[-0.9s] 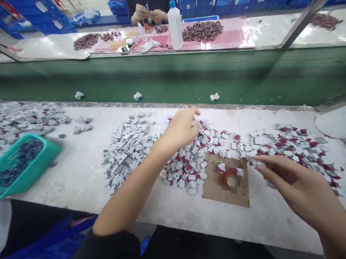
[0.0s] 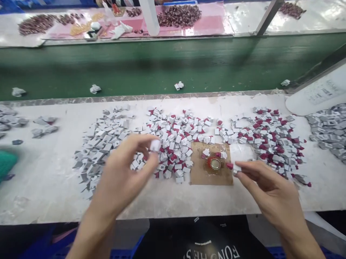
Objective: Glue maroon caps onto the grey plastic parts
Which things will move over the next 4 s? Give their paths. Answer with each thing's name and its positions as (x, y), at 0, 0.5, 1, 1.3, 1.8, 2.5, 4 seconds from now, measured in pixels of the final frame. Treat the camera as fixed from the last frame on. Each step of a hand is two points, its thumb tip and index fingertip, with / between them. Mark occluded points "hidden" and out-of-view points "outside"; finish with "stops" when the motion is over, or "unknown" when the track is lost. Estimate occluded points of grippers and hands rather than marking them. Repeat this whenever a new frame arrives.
grey part with maroon cap: (234, 168) (225, 169) (229, 169) (240, 166) (252, 158) (240, 138) (168, 84)
grey plastic block: (155, 145) (198, 192) (200, 190) (210, 191) (229, 155) (234, 134) (164, 85)
grey part with maroon cap: (285, 82) (285, 82) (285, 82) (285, 82) (285, 82) (285, 82) (242, 164)
left hand: (156, 152)/(160, 144) (190, 196)/(198, 196) (198, 193)/(199, 192) (204, 192)/(210, 190) (225, 159)/(230, 154) (230, 148)/(232, 137) (118, 129)/(117, 131)
right hand: (237, 172)/(233, 165) (227, 171)/(221, 167) (230, 172)/(226, 166) (238, 166)/(234, 160) (245, 159)/(242, 151) (234, 147)/(230, 136) (243, 168)/(242, 162)

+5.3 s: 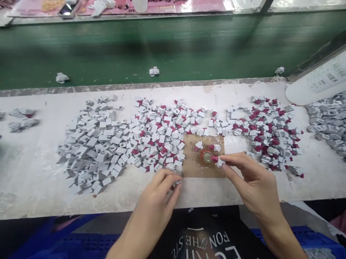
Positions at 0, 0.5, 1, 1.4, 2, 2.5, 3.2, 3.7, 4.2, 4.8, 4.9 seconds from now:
grey part with maroon cap: (218, 160) (216, 161) (238, 154) (238, 153) (244, 134) (188, 64) (152, 47) stops
grey plastic block: (178, 182) (188, 191) (205, 170) (224, 150) (231, 134) (185, 65) (148, 52) stops
grey part with maroon cap: (279, 70) (279, 70) (279, 70) (279, 70) (279, 70) (228, 70) (241, 153) (233, 152) (214, 159) (238, 144) (237, 145)
grey plastic block: hidden hidden hidden hidden hidden hidden hidden hidden (166, 149) (216, 142) (218, 144)
left hand: (177, 182)/(183, 183) (185, 191)/(192, 188) (200, 171)/(206, 167) (225, 156)/(226, 151) (222, 145)/(226, 140) (190, 67)/(186, 66) (116, 117)/(123, 112) (118, 122)/(116, 125) (174, 149)/(163, 153) (223, 147)/(225, 142) (225, 147)/(226, 142)
right hand: (222, 163)/(218, 160) (220, 163)/(213, 161) (239, 155)/(237, 149) (237, 154)/(235, 148) (226, 144)/(219, 137) (224, 73)/(219, 70) (240, 158)/(240, 150) (233, 156)/(232, 150) (218, 164)/(211, 160) (235, 149)/(233, 140) (234, 149)/(232, 140)

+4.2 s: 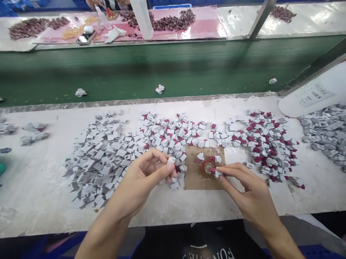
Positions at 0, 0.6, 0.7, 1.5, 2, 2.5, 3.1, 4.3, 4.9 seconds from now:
grey part with maroon cap: (216, 172) (236, 160) (235, 160) (210, 118) (204, 84) (163, 84) stops
grey plastic block: (171, 162) (216, 156) (218, 158) (205, 121) (201, 86) (159, 86) stops
grey part with maroon cap: (273, 81) (273, 81) (273, 81) (273, 81) (235, 77) (240, 97) (229, 168) (217, 174) (234, 162)
grey plastic block: hidden hidden hidden hidden hidden hidden hidden (187, 202) (204, 165)
left hand: (179, 163)/(168, 166) (224, 160)/(225, 155) (226, 160)/(226, 155) (209, 121)/(210, 117) (207, 81)/(201, 80) (227, 114)/(226, 110) (144, 168)/(146, 159) (183, 202)/(192, 199) (213, 169)/(213, 162)
right hand: (220, 176)/(214, 172) (235, 162)/(232, 153) (234, 162)/(232, 154) (228, 113)/(224, 101) (225, 74)/(227, 73) (233, 105)/(228, 105) (233, 170)/(229, 166) (222, 175)/(212, 172) (233, 162)/(228, 157)

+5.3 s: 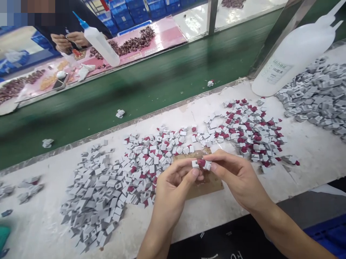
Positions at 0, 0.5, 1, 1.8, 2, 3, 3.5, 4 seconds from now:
grey part with maroon cap: (205, 165) (191, 130) (178, 88) (96, 150) stops
grey plastic block: (195, 164) (184, 132) (175, 90) (94, 152) stops
grey part with maroon cap: (210, 83) (210, 83) (191, 82) (232, 202) (229, 206) (190, 203) (188, 205) (192, 214)
grey plastic block: hidden hidden hidden hidden hidden hidden (132, 226) (150, 226)
left hand: (201, 166)/(201, 161) (187, 137)/(186, 132) (181, 88)/(175, 86) (140, 227)/(143, 214) (135, 223)/(134, 208) (129, 205)/(130, 195) (137, 225)/(138, 218) (155, 219)/(152, 215)
right hand: (207, 162)/(202, 161) (194, 132)/(186, 128) (181, 84)/(184, 79) (232, 195)/(233, 177) (232, 199)/(234, 180) (205, 186)/(206, 176) (206, 182)/(199, 180) (209, 182)/(204, 175)

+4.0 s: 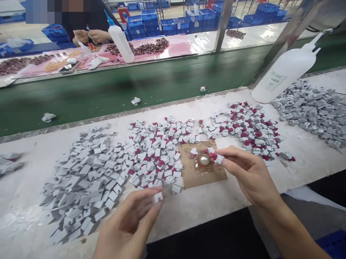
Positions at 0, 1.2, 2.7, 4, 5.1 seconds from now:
grey part with maroon cap: (217, 158) (206, 157) (143, 89) stops
grey plastic block: (158, 197) (198, 159) (139, 90) stops
grey part with maroon cap: (203, 89) (203, 89) (226, 153) (214, 149) (207, 136)
grey plastic block: hidden hidden hidden (199, 185) (200, 139)
left hand: (161, 196)/(155, 196) (203, 163)/(203, 158) (106, 135)/(113, 130) (200, 190)/(203, 185) (205, 146)/(205, 143)
right hand: (219, 158)/(215, 153) (207, 161)/(202, 157) (229, 157)/(231, 158) (218, 157)/(212, 151) (207, 143)/(203, 137)

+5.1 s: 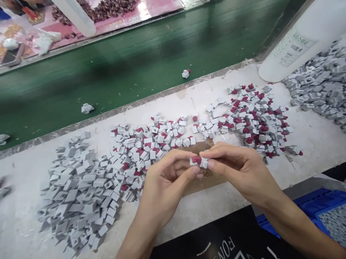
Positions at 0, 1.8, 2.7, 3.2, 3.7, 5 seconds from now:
grey part with maroon cap: (201, 161) (42, 125) stops
grey plastic block: (193, 162) (38, 128) stops
grey part with maroon cap: (186, 73) hidden (204, 177) (208, 164) (195, 137) (120, 92)
grey plastic block: hidden hidden (170, 164) (200, 161) (189, 139) (118, 97)
grey part with maroon cap: hidden (211, 60) (211, 60) (211, 60) (211, 60) (182, 192)
left hand: (200, 165)/(200, 161) (95, 160)/(98, 159) (175, 166)/(174, 160) (209, 160)/(210, 158) (194, 138)/(197, 137) (195, 193)/(192, 182)

